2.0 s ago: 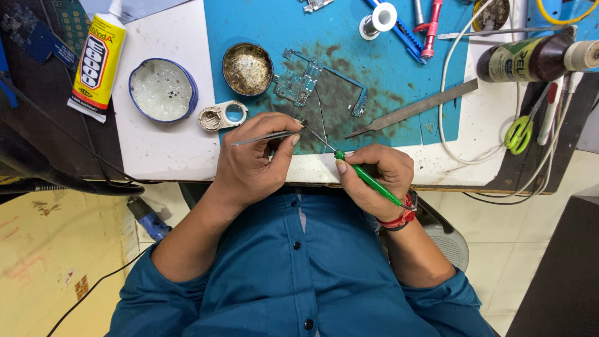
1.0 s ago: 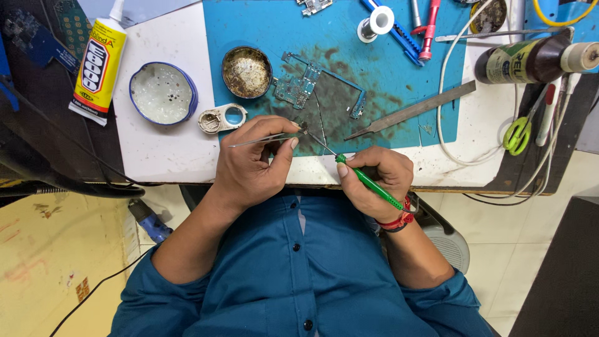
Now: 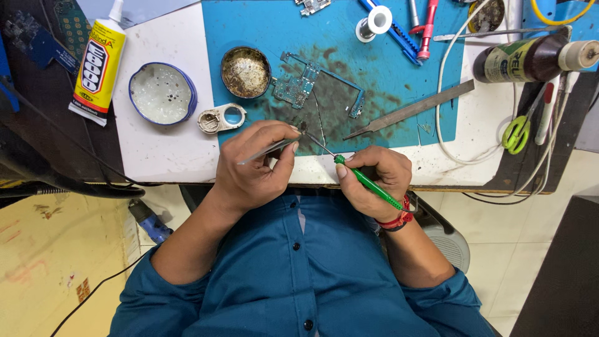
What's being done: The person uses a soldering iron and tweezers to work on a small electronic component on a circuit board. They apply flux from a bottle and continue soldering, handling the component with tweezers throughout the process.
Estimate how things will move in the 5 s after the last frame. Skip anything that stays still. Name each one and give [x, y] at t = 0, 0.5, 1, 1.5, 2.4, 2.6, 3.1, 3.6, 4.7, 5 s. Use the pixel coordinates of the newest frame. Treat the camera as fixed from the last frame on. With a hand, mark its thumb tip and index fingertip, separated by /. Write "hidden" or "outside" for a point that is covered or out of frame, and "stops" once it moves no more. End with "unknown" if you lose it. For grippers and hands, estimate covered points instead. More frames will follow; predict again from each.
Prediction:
green-handled metal pick tool: [364, 180] [365, 180] [363, 178] [363, 178] [362, 179] [363, 179] [361, 178] [374, 180] outside outside
silver metal tweezers: [269, 150] [266, 147] [265, 145] [264, 145] [265, 144] [265, 143] [264, 143] [263, 139] [256, 139] [256, 138]
right hand: [343, 165]/[351, 163] [343, 164]/[352, 162] [343, 164]/[351, 161] [343, 164]/[350, 162] [342, 164]/[349, 162] [341, 164]/[348, 162] [341, 164]/[348, 161] [350, 160]/[358, 160] outside outside

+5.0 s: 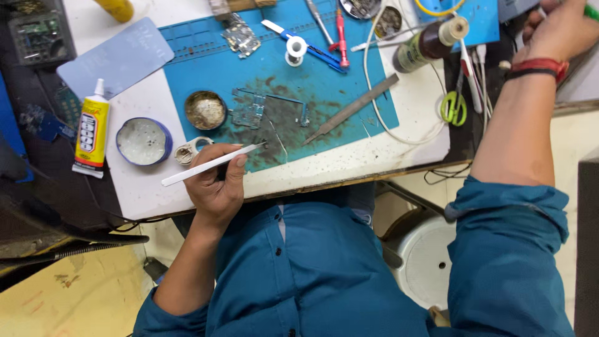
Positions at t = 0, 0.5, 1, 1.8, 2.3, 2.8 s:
green-handled metal pick tool: [590, 11] outside hidden hidden hidden hidden
silver metal tweezers: [213, 163] [209, 171] [284, 201] [306, 163] [291, 171] [307, 141]
left hand: [243, 155]/[238, 149] [239, 158]/[232, 153] [294, 208]/[272, 177] [259, 172]/[252, 161] [259, 169]/[250, 149] [256, 168]/[250, 151]
right hand: outside [572, 30]/[553, 32] [292, 181]/[284, 159] [283, 164]/[281, 152] [280, 163]/[270, 151] [285, 144]/[287, 129]

